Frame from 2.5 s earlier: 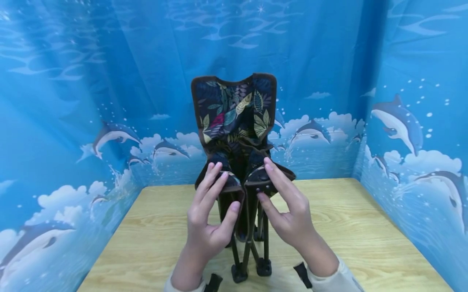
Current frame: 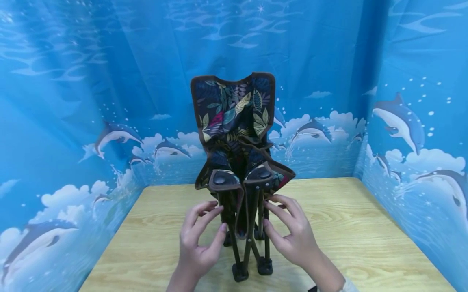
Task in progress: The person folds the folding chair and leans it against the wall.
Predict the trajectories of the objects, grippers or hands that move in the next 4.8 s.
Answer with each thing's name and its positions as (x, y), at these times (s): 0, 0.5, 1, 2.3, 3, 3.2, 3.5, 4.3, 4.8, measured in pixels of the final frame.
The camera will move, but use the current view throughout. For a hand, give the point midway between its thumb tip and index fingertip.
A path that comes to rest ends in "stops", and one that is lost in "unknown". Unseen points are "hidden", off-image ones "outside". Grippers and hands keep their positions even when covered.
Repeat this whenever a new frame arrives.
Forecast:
left hand: (223, 218) (224, 224) (227, 229) (232, 236) (235, 241) (235, 241) (235, 243) (240, 250) (242, 258)
right hand: (263, 212) (263, 217) (262, 222) (262, 231) (262, 236) (262, 239) (261, 243) (260, 253) (259, 259)

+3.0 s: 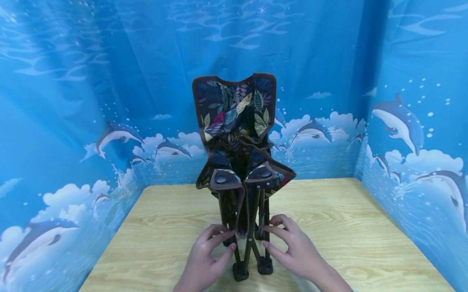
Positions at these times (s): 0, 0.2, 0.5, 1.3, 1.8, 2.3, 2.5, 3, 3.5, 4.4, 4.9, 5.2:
left hand: (235, 240) (236, 241) (236, 243) (240, 249) (243, 258) (245, 266) (244, 268) (243, 275) stops
right hand: (262, 236) (263, 239) (261, 243) (261, 253) (259, 259) (259, 266) (261, 270) stops

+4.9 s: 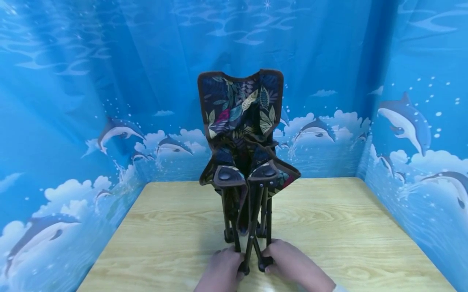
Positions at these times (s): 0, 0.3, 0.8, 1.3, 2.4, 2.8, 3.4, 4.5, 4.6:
dark leaf-patterned folding chair: (246, 157) (245, 157) (247, 155) (248, 154) (249, 149) (249, 147) (250, 146) (251, 143) (251, 140)
left hand: (244, 274) (243, 272) (242, 270) (243, 267) (244, 258) (244, 254) (245, 251) (245, 245) (245, 244)
right hand: (265, 270) (264, 269) (263, 267) (263, 264) (263, 256) (263, 252) (263, 248) (262, 243) (262, 242)

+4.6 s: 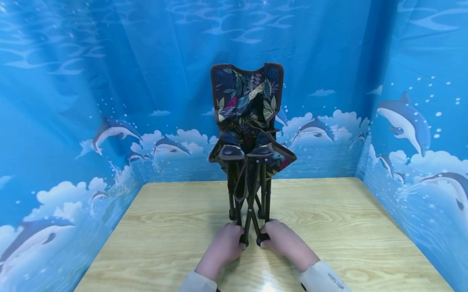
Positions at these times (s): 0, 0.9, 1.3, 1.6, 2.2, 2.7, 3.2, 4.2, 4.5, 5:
left hand: (243, 246) (244, 242) (244, 239) (244, 238) (244, 235) (244, 232) (244, 230) (245, 225) stops
right hand: (261, 244) (259, 240) (259, 237) (259, 236) (259, 233) (258, 232) (258, 230) (257, 225) (258, 223) (258, 221)

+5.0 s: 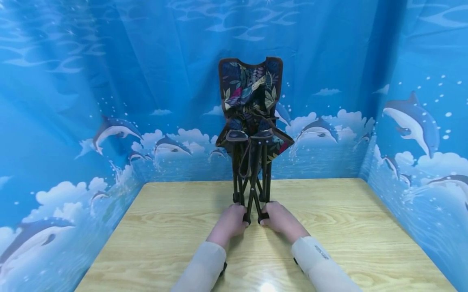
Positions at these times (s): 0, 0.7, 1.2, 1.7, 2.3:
left hand: (246, 222) (247, 218) (247, 217) (247, 215) (247, 213)

